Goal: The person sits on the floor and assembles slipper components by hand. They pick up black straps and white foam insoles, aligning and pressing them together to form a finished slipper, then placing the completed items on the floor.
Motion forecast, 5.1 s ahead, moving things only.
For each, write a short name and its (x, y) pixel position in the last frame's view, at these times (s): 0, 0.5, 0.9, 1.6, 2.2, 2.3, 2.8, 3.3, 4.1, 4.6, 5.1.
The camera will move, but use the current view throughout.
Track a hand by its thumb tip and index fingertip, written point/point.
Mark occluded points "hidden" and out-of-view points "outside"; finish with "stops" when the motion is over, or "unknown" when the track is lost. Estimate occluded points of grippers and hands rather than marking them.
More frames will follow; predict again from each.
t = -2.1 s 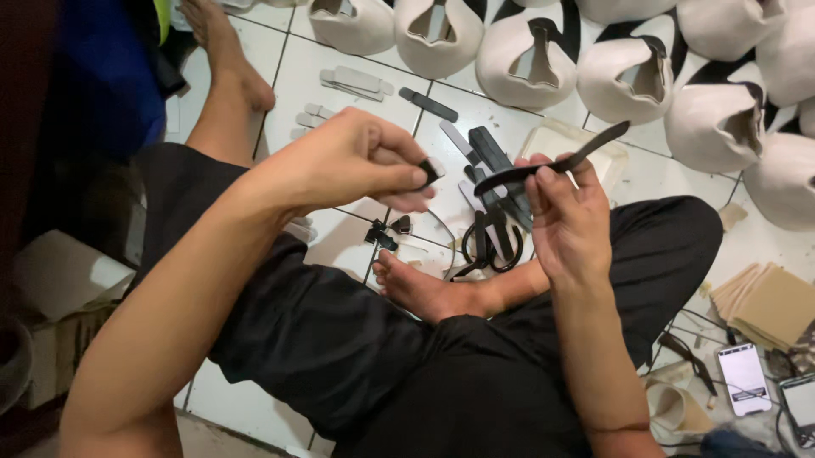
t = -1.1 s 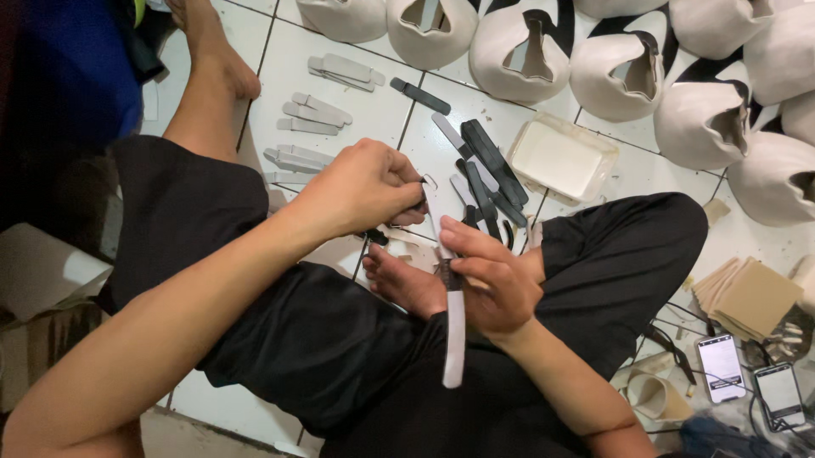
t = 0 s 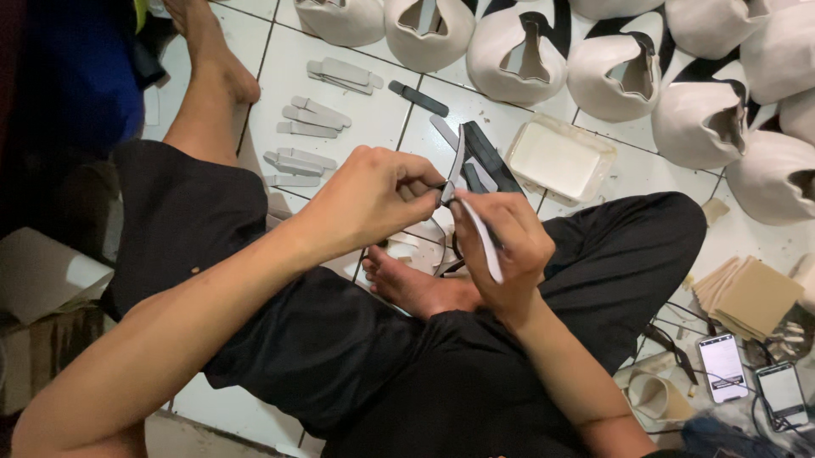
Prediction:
black strap with grey underside: (455, 197) (450, 193) (469, 183) (503, 206) (527, 193) (527, 192) (523, 182) (542, 184) (495, 231) (445, 200) (422, 108)
small black tab with metal loop: (441, 192) (428, 190) (440, 184) (448, 199) (451, 184) (450, 184) (443, 180) (457, 180) (448, 222) (406, 188) (389, 94)
left hand: (434, 194)/(439, 196) (436, 196)/(438, 196) (436, 194)/(452, 186) (443, 204)/(474, 197) (456, 199)/(458, 197) (454, 199)/(457, 195) (447, 192)/(458, 184) (450, 191)/(459, 186) (446, 225)/(452, 222) (367, 188)/(358, 181) (352, 151)/(338, 113)
right hand: (455, 203)/(456, 199) (449, 199)/(464, 194) (465, 185)/(473, 184) (490, 212)/(490, 198) (520, 198)/(520, 185) (523, 195)/(524, 185) (562, 189)/(554, 193) (569, 195)/(576, 197) (450, 245)/(450, 228) (455, 201)/(462, 213) (432, 114)/(429, 114)

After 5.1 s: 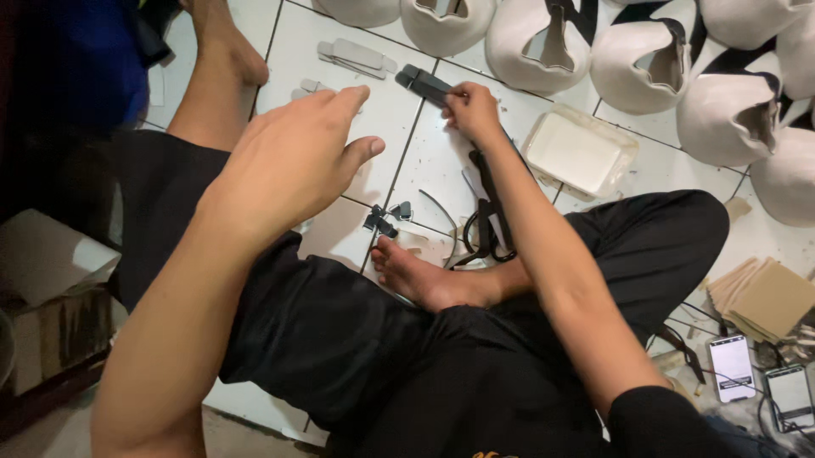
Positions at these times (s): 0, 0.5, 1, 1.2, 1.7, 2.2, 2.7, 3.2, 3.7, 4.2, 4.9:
black strap with grey underside: (447, 216) (447, 216) (437, 202) (443, 219) (540, 185) (493, 152) (412, 200) (528, 203) (539, 200) (540, 197) (597, 171)
small black tab with metal loop: hidden hidden hidden hidden hidden hidden hidden (480, 181) (456, 117) (446, 120) (479, 145)
white-faced strap with dark band: hidden hidden hidden hidden hidden (515, 280) (521, 284) (529, 290) stops
left hand: (372, 143)/(357, 101) (378, 152)/(352, 126) (397, 154)/(368, 133) (410, 178)/(382, 160) (500, 251)/(501, 251) (418, 200)/(455, 205) (387, 152)/(367, 155) (472, 204)/(476, 188) (465, 130)/(452, 123) (443, 127)/(426, 129) (477, 160)/(463, 162)
right hand: (448, 100)/(444, 100) (470, 96)/(473, 92) (434, 219)/(448, 207) (438, 212)/(444, 203) (534, 169)/(544, 170) (473, 170)/(480, 157) (403, 216)/(414, 210) (490, 175)/(498, 174) (556, 160)/(509, 182) (560, 159)/(534, 113) (521, 149)/(528, 137)

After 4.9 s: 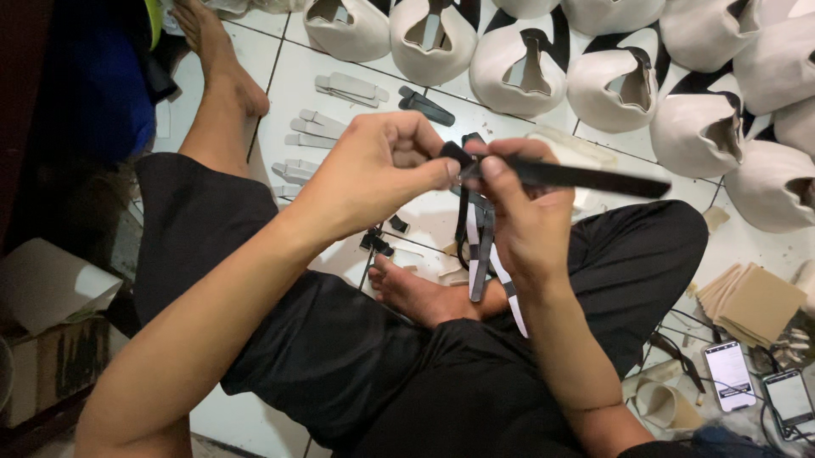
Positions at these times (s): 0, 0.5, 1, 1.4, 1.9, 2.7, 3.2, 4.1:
black strap with grey underside: (560, 176) (571, 212) (562, 230) (536, 213) (522, 177) (523, 147) (600, 145) (704, 129)
small black tab with metal loop: (455, 155) (449, 135) (473, 147) (468, 138) (473, 144) (493, 150) (483, 136) (527, 133)
left hand: (453, 168)/(441, 171) (452, 148)/(448, 152) (465, 163)/(461, 161) (449, 152)/(447, 146) (447, 147)/(450, 148) (460, 155)/(452, 155) (440, 150)/(431, 154) (453, 155)/(439, 156)
right hand: (493, 160)/(499, 149) (496, 155)/(532, 159) (488, 153)/(515, 166) (484, 162)/(501, 159) (488, 162)/(512, 167) (477, 144)/(484, 123) (520, 158)/(513, 150) (561, 166)/(556, 165)

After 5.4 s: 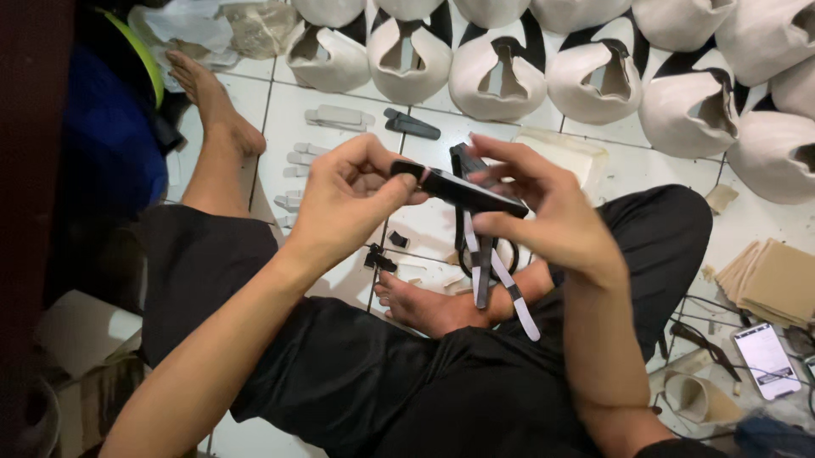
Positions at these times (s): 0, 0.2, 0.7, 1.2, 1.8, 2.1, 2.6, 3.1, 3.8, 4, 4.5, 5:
black strap with grey underside: (474, 193) (463, 207) (430, 211) (411, 125) (419, 127) stops
small black tab with metal loop: (407, 170) (423, 192) (395, 194) (388, 119) stops
black strap with grey underside: (475, 209) (475, 209) (475, 209) (475, 209) (480, 210) (483, 215) (470, 201) (477, 204) (488, 211) (491, 289) (518, 240) (543, 227)
white-faced strap with dark band: (513, 293) (513, 293) (513, 293) (513, 293) (513, 293) (513, 293) (513, 293) (490, 270) (481, 284) (478, 261) stops
dark grey strap: (484, 261) (484, 261) (484, 261) (484, 261) (484, 261) (484, 261) (474, 261) (462, 246) (461, 257) (455, 231) (449, 236) (449, 236)
left hand: (418, 184)/(411, 181) (423, 201)/(415, 202) (351, 202)/(342, 195) (335, 174)/(308, 156) (354, 183)/(326, 171) (366, 187)/(337, 177) (423, 228)/(421, 201) (466, 215)/(471, 217) (480, 219)/(479, 219) (467, 200)/(469, 198) (406, 244)/(394, 219) (390, 229)/(376, 217)
right hand: (465, 222)/(472, 147) (436, 214)/(433, 204) (441, 217)/(434, 208) (419, 127)/(422, 130) (451, 206)/(474, 201) (456, 211)/(463, 211) (464, 208)/(469, 202) (465, 210)/(467, 202) (483, 211)/(481, 210) (484, 286)/(477, 282) (494, 264)/(495, 239) (512, 251)/(515, 236)

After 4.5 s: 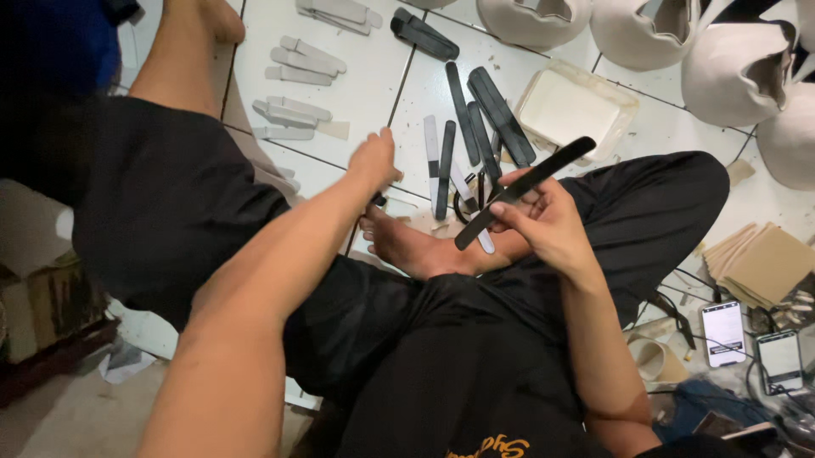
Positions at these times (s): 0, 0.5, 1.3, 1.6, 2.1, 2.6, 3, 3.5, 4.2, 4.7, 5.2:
black strap with grey underside: (525, 186) (592, 174) (622, 152) (778, 102) hidden hidden hidden hidden hidden hidden hidden
small black tab with metal loop: hidden (387, 168) (396, 111) (423, 65) (470, 99) (461, 99) (457, 115) (469, 109) (469, 86) (458, 79) (466, 85)
left hand: (396, 175)/(386, 144) (381, 155)/(366, 140) (405, 124)/(396, 114) (415, 77)/(440, 72) (466, 113)/(479, 115) (450, 108)/(474, 96) (456, 112)/(484, 103) (453, 111)/(465, 113) (464, 93)/(467, 86) (464, 86)/(471, 76) (468, 90)/(475, 76)
right hand: (495, 208)/(501, 181) (517, 197)/(523, 180) (531, 173)/(535, 162) (554, 130)/(566, 116) (561, 127)/(566, 123) (533, 136)/(573, 136) (509, 115)/(546, 115) (485, 112)/(497, 123) (487, 95)/(503, 86) (496, 95)/(514, 85) (487, 88)/(503, 92)

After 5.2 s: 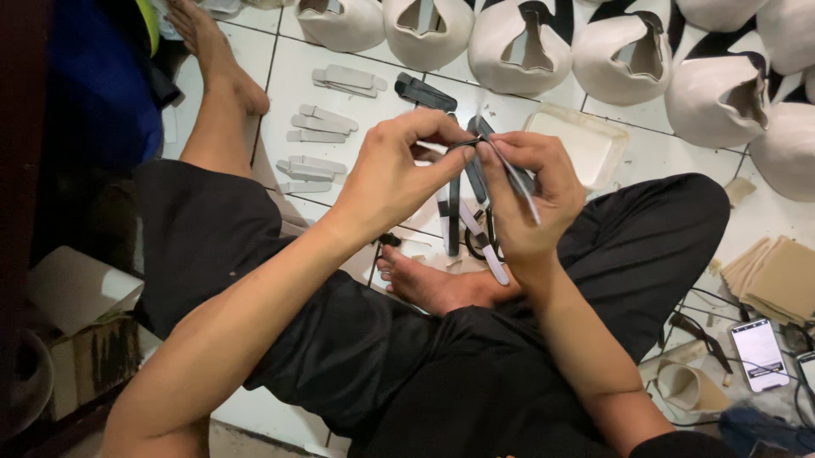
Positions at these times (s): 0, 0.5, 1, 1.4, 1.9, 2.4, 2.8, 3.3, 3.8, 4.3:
black strap with grey underside: (492, 148) (512, 158) (525, 158) (528, 154) (536, 156) (541, 156) (531, 147) (500, 192) (463, 212) (467, 201)
small black tab with metal loop: (463, 145) (451, 145) (446, 153) (453, 151) (466, 154) (470, 156) (462, 147) (456, 181) (417, 195) (425, 209)
left hand: (465, 149)/(470, 137) (464, 147)/(471, 136) (456, 153)/(458, 147) (458, 156)/(460, 150) (468, 154)/(469, 153) (470, 157)/(469, 155) (462, 145)/(460, 144) (461, 185)/(464, 182) (410, 200)/(412, 211) (419, 239)/(410, 217)
right hand: (481, 147)/(495, 149) (493, 167)/(517, 150) (564, 164)/(549, 155) (571, 163)/(570, 166) (586, 165)/(587, 169) (601, 158)/(597, 175) (582, 143)/(600, 133) (468, 202)/(470, 180) (476, 232)/(478, 223) (476, 211)/(480, 193)

